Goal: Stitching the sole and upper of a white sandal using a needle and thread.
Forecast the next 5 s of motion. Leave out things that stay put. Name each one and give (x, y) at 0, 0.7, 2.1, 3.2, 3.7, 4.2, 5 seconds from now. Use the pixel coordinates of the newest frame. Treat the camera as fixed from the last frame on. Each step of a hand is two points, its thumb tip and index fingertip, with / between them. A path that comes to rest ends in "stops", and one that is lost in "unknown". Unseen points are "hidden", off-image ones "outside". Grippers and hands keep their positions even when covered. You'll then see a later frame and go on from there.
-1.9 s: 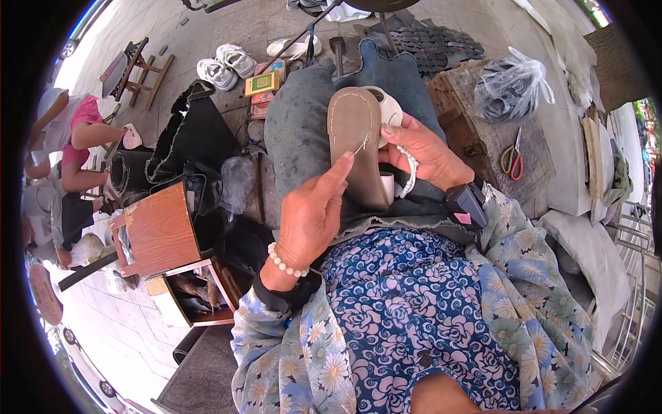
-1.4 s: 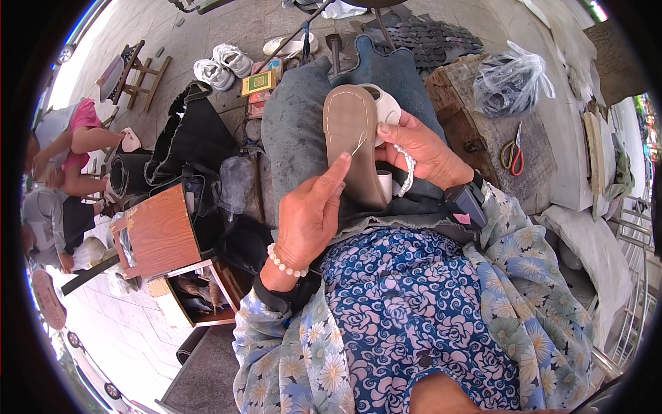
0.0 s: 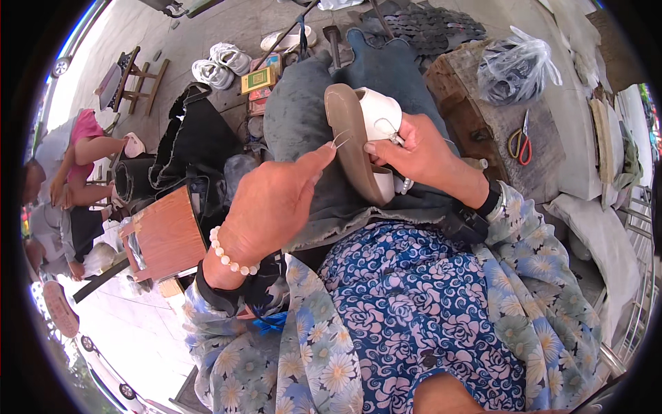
white sandal with pearl strap: (364, 137) (360, 138) (357, 136) (333, 153) (315, 166) (310, 176) (306, 171)
metal stitching awl: (331, 151) (343, 138) (342, 137) (294, 180) hidden hidden hidden
white thread: (342, 136) (342, 136) (342, 136) (342, 136) (342, 136) (340, 131) (398, 135)
left hand: (308, 178)/(327, 152) (310, 160)/(333, 141) (324, 157)/(339, 142) (297, 196)/(301, 170) (278, 193)/(279, 176) (282, 183)/(286, 169) (274, 184)/(278, 165)
right hand: (372, 147)/(365, 134) (368, 144)/(367, 137) (366, 145)/(365, 134) (394, 196)/(357, 139) (360, 220)/(324, 184) (392, 110)/(372, 119) (323, 164)/(311, 157)

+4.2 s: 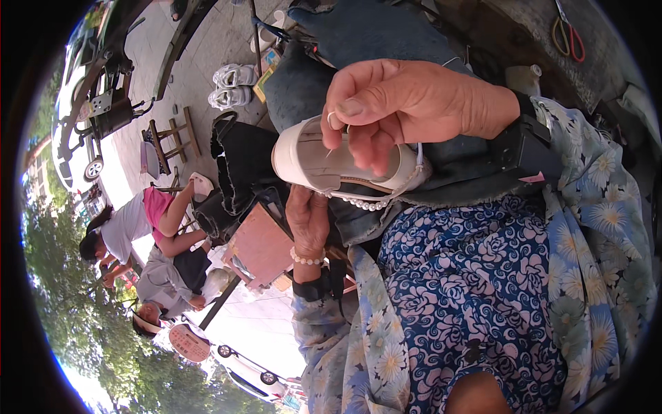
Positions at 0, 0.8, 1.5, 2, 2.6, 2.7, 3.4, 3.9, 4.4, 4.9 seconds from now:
white sandal with pearl strap: (346, 166) (333, 172) (343, 163) (338, 162) (367, 144) (369, 139) (360, 160) (361, 162) (360, 138) (365, 136)
metal stitching awl: hidden hidden hidden hidden (336, 157) (341, 154) (334, 201) (325, 270) (308, 159) (300, 177)
white thread: (335, 129) (414, 82) (336, 155) (420, 77) (339, 130) (346, 127) (373, 167) (372, 213) (334, 123) (347, 140)
left hand: (324, 185)/(321, 171) (316, 190)/(311, 173) (325, 188)/(324, 181) (319, 175)/(316, 175) (338, 170)/(340, 143) (343, 166)/(348, 139) (337, 215)/(335, 176) (326, 272)/(318, 243) (314, 151)/(324, 147) (289, 176)/(313, 170)
right hand: (345, 112)/(335, 127) (336, 169)/(324, 166) (350, 152)/(337, 150) (346, 159)/(333, 156) (319, 131)/(304, 115) (326, 132)/(320, 110) (351, 140)/(345, 132) (349, 140)/(342, 124) (317, 120)/(314, 116) (341, 129)/(309, 109)

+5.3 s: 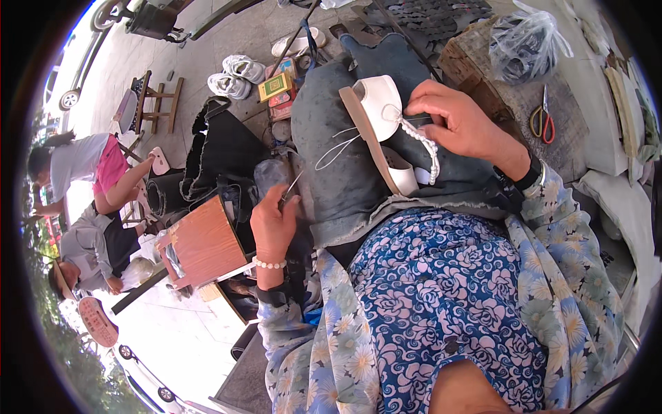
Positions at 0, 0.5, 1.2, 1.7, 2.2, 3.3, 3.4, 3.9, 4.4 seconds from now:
white sandal with pearl strap: (380, 132) (380, 129) (377, 130) (382, 125) (387, 125) (399, 119) (399, 119) (401, 118) (386, 122)
metal stitching awl: (287, 193) (327, 161) (318, 128) (340, 131) (344, 129) (378, 124) (378, 123) (378, 116) (343, 175)
white thread: (336, 152) (344, 136) (346, 133) (362, 131) (434, 96) (425, 83) (425, 83) (425, 80) (413, 84)
left hand: (292, 198)/(287, 188) (337, 159)/(334, 155) (336, 132)/(334, 110) (360, 130)/(352, 113) (374, 130)/(364, 119) (398, 126)/(395, 127) (399, 125)/(396, 127) (394, 118)/(391, 122) (340, 188)/(334, 158)
right hand: (425, 129)/(412, 112) (418, 129)/(412, 121) (418, 126)/(410, 121) (416, 111)/(410, 109) (468, 90)/(467, 87) (436, 30)/(425, 42) (437, 30)/(425, 41) (435, 34)/(425, 42) (428, 114)/(416, 91)

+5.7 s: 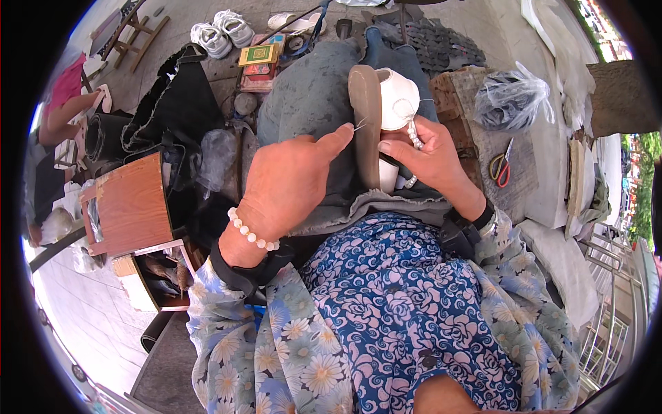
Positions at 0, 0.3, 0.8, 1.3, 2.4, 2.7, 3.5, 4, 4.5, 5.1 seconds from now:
white sandal with pearl strap: (379, 124) (376, 126) (373, 126) (373, 121) (356, 124) (325, 136) (311, 145) (323, 135) (348, 134) (356, 136)
metal stitching awl: (353, 129) (360, 126) (360, 128) hidden (302, 153) hidden hidden hidden (315, 145) hidden
white thread: (424, 100) (424, 100) (424, 100) (424, 100) (424, 100) (424, 100) (437, 124) (439, 128) hidden hidden
left hand: (321, 158)/(347, 131) (318, 158)/(354, 126) (326, 150)/(349, 131) (337, 150)/(348, 139) (304, 162)/(308, 146) (276, 151)/(285, 142) (283, 148)/(284, 148) (280, 158)/(288, 149) (305, 155)/(308, 145) (327, 152)/(321, 147)
right hand: (387, 143)/(379, 130) (377, 144)/(381, 136) (376, 149)/(385, 140) (378, 142)/(385, 134) (376, 170)/(375, 147) (352, 207)/(334, 147) (429, 120)/(425, 131) (348, 139)/(333, 132) (353, 139)/(340, 129) (368, 138)/(360, 135)

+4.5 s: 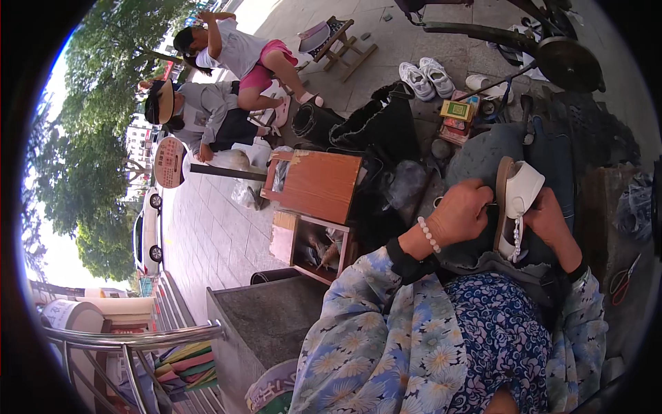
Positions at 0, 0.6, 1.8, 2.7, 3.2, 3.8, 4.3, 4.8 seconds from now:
white sandal with pearl strap: (515, 205) (520, 208) (525, 210) (529, 227) (525, 228) (526, 227) (523, 235) (518, 239)
metal stitching awl: (490, 204) hidden (503, 207) hidden hidden (500, 220) (506, 230) (512, 222)
left hand: (481, 209)/(486, 202) (497, 213)/(494, 208) (484, 218)/(503, 203) (493, 225)/(515, 209) (482, 231)/(510, 210) (484, 242)/(507, 217) (479, 244)/(501, 224) (465, 245)/(494, 227)
right hand: (517, 210)/(511, 199) (528, 213)/(523, 209) (543, 182)/(538, 152) (526, 203)/(534, 195) (520, 208)/(528, 201) (520, 212)/(529, 200) (519, 218)/(527, 213) (515, 223)/(525, 219)

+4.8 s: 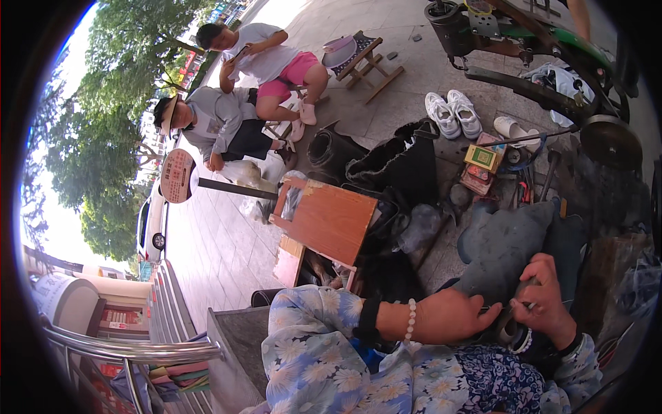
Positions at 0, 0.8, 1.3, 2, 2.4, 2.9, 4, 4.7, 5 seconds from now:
white sandal with pearl strap: (517, 316) (531, 308) (534, 310) (538, 293) (532, 286) (530, 294) (528, 289) stops
metal stitching awl: (515, 301) (527, 292) (516, 291) (465, 293) (419, 265) (486, 288) (488, 280) (482, 288) (480, 293)
white thread: hidden hidden hidden (497, 289) (490, 278) (503, 280) (509, 279) (497, 257) (494, 262)
left hand: (466, 317)/(496, 304) (527, 308)/(523, 305) (521, 301)/(514, 310) (471, 301)/(469, 292) (422, 271)/(421, 264) (489, 294)/(490, 290) (498, 287)/(510, 281) (482, 269)/(499, 267) (474, 274)/(492, 270)
right hand: (517, 304)/(527, 302) (530, 292)/(539, 287) (536, 298)/(547, 295) (574, 287)/(580, 271) (543, 296)/(539, 282) (529, 303)/(527, 293) (528, 299)/(528, 293) (527, 298)/(530, 299) (527, 298)/(529, 299)

